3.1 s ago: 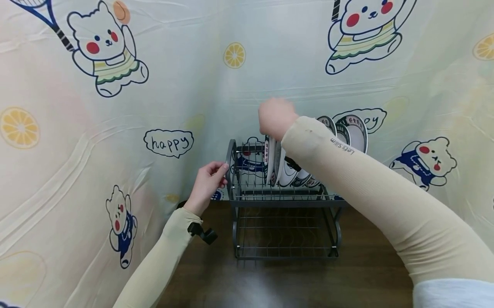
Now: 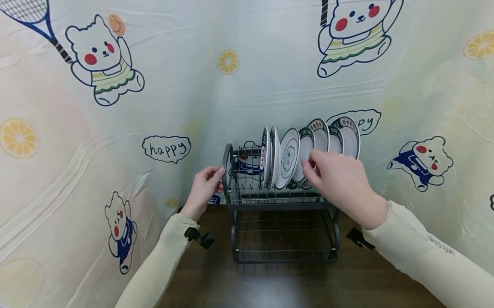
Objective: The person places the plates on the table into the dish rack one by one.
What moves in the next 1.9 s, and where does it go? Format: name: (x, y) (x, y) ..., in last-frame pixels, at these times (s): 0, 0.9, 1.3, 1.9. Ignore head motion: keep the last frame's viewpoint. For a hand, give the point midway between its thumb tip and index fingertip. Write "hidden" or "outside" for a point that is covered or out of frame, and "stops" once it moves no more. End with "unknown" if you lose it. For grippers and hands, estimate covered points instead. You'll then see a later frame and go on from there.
right hand: (305, 169) (321, 209) (319, 222) (318, 235)

